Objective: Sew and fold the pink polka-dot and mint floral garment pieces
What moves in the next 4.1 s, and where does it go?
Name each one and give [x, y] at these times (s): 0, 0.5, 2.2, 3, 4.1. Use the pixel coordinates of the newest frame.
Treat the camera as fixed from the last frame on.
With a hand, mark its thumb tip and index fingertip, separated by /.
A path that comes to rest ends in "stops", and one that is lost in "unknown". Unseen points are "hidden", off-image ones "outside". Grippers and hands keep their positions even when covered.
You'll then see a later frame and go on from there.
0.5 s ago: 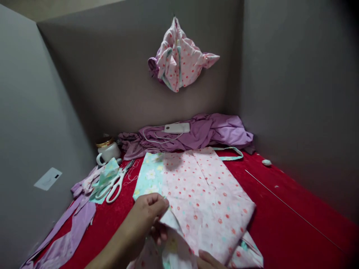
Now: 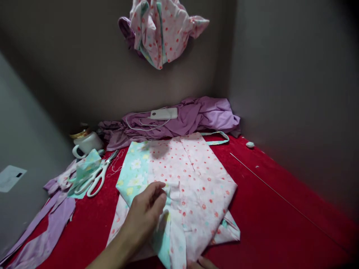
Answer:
pink polka-dot and mint floral fabric piece: [174, 191] [172, 190] [173, 191] [173, 177] [172, 182]
left hand: [166, 195]/[167, 188] [178, 222]/[178, 195] [165, 241]/[170, 209] [172, 187]/[178, 183] [175, 157]/[181, 152]

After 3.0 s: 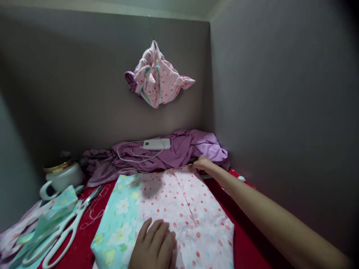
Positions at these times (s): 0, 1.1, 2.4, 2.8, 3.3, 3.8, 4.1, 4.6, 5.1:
pink polka-dot and mint floral fabric piece: [165, 220] [168, 231] [153, 227] [153, 231] [157, 234] [158, 239] [158, 241] [160, 246] [168, 249]
left hand: [167, 243]/[174, 235] [169, 198]/[176, 191] [120, 177]/[118, 179] [129, 195]/[133, 196] [149, 216]/[151, 220] [99, 233]/[109, 224] [94, 239]/[104, 237] [101, 220]/[107, 220] [127, 242]/[129, 246]
right hand: [189, 162]/[191, 163] [190, 201]/[186, 202] [151, 217]/[142, 198] [157, 190]/[153, 192] [165, 182]/[159, 182] [152, 216]/[145, 214] [156, 218]/[154, 224] [160, 219]/[158, 226] [202, 216]/[195, 217]

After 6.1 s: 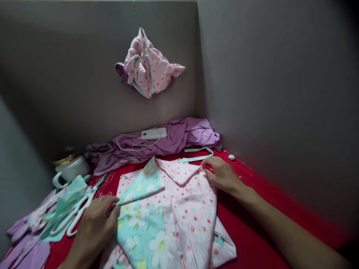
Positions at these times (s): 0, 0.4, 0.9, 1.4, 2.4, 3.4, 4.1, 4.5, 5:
pink polka-dot and mint floral fabric piece: [168, 209] [168, 209] [166, 209] [164, 210] [165, 200] [170, 197] [169, 200] stops
right hand: [204, 169]/[201, 168] [193, 174]/[189, 173] [183, 182]/[181, 186] [180, 182]/[179, 187] [179, 181]/[176, 184] [186, 152]/[182, 154] [197, 175]/[189, 164] [204, 172]/[198, 172] [189, 162]/[178, 162]

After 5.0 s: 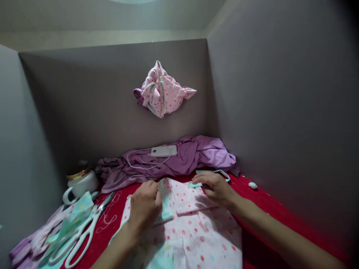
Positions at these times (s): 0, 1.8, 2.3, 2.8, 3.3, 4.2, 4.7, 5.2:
pink polka-dot and mint floral fabric piece: [177, 235] [182, 259] [179, 257] [176, 254] [175, 253] [179, 257] [172, 258] [165, 250]
left hand: [157, 191]/[162, 190] [123, 225]/[115, 246] [125, 226]/[113, 243] [131, 220]/[126, 230] unknown
right hand: [203, 188]/[190, 186] [214, 198]/[224, 210] [213, 200]/[222, 212] [213, 197]/[220, 209] [215, 198]/[219, 210] [210, 199]/[216, 209] [193, 191]/[199, 199] [180, 188]/[185, 195]

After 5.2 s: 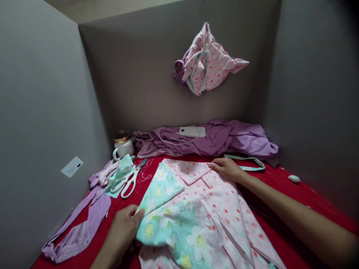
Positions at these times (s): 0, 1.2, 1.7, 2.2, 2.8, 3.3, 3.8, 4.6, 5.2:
pink polka-dot and mint floral fabric piece: [194, 205] [193, 214] [197, 218] [195, 217] [201, 192] [199, 190] [201, 201] [202, 214] [201, 215]
left hand: [146, 208]/[143, 221] [150, 210]/[142, 229] [154, 229]/[140, 252] unknown
right hand: [208, 164]/[212, 171] [237, 268]/[245, 262] [269, 268]/[266, 247] [273, 267]/[265, 245] [231, 170]/[235, 179] [233, 172]/[232, 176] [236, 166]/[234, 170] [227, 228]/[219, 195] [253, 182]/[241, 179]

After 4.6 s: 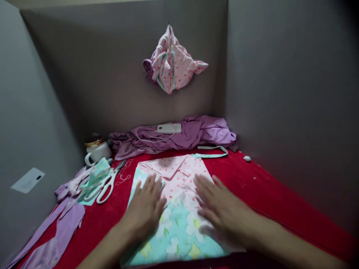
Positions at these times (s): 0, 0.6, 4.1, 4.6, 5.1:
pink polka-dot and mint floral fabric piece: [177, 202] [177, 203] [181, 190] [173, 201] [176, 197]
left hand: [162, 196]/[160, 179] [155, 197]/[159, 189] unknown
right hand: [196, 208]/[190, 182] [213, 166]/[206, 166] [211, 205]/[219, 212] [221, 225]/[230, 223] [200, 174]/[198, 177]

